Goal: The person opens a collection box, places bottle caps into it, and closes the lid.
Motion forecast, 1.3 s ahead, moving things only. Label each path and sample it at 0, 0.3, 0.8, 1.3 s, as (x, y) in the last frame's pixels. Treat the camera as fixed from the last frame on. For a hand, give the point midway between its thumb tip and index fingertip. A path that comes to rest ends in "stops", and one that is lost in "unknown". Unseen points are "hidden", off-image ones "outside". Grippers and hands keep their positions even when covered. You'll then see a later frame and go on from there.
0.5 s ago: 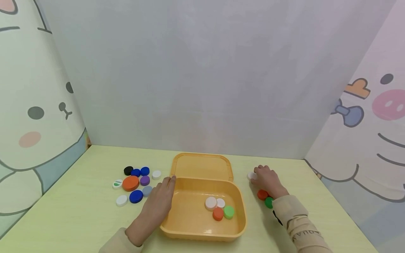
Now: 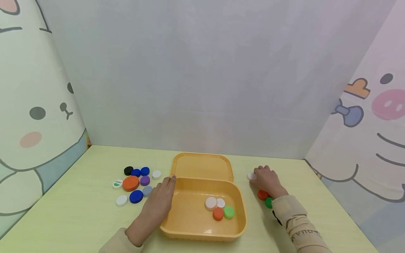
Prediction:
white bottle cap: (252, 176) (252, 176) (250, 176) (242, 177)
right hand: (255, 181) (255, 180) (252, 179) (245, 182)

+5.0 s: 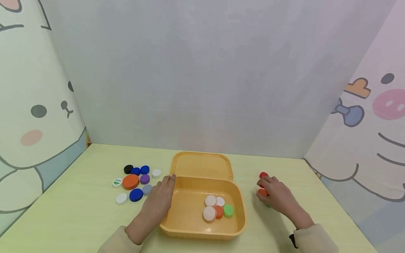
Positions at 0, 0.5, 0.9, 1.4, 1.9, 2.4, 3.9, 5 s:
small orange bottle cap: (261, 193) (262, 193) (262, 193) (261, 192) (251, 188) (241, 188) (226, 199) (228, 198)
right hand: (260, 193) (265, 197) (264, 197) (263, 197) (254, 193) (243, 193) (226, 204) (227, 202)

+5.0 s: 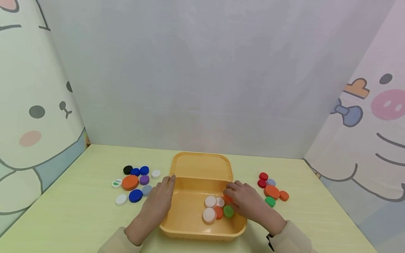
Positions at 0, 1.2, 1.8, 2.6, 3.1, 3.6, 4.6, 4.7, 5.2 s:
dark green bottle cap: (270, 202) (270, 202) (269, 201) (269, 201) (266, 197) (252, 191) (225, 214) (225, 216) (225, 219)
right hand: (227, 203) (266, 197) (275, 207) (272, 208) (269, 203) (256, 197) (226, 221) (226, 222) (225, 225)

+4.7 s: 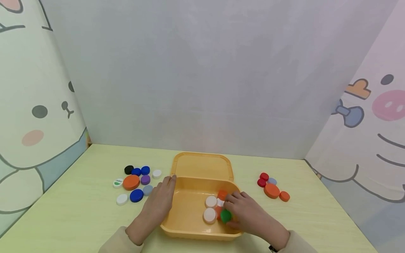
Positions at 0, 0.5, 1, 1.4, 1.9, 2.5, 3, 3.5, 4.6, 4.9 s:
large orange bottle cap: (271, 190) (271, 190) (271, 190) (271, 190) (271, 190) (271, 190) (272, 190) (271, 189) (238, 190) (227, 199)
right hand: (226, 222) (225, 225) (225, 219) (235, 203) (257, 191) (274, 194) (276, 197) (274, 196) (239, 197) (228, 205)

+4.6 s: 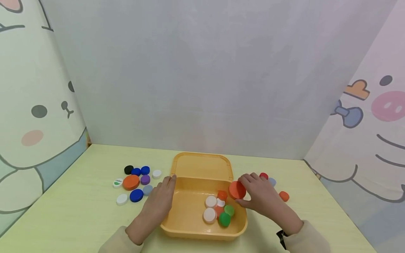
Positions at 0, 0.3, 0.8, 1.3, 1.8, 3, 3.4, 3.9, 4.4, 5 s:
large orange bottle cap: (237, 190) (227, 199) (223, 202) stops
right hand: (239, 197) (228, 205) (225, 208) (224, 209) (232, 197) (264, 188) (265, 187) (264, 185) stops

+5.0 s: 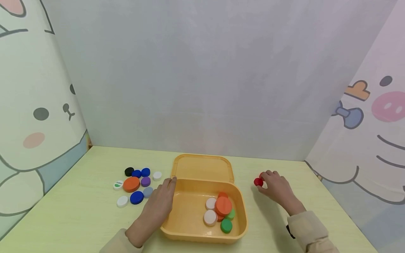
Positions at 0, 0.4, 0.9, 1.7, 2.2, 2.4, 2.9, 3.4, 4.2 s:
red bottle cap: (258, 182) (249, 184) (231, 197) (218, 220) (218, 231) stops
right hand: (262, 187) (252, 189) (234, 203) (221, 224) (221, 223) (225, 215) (242, 190) (259, 183) (267, 179)

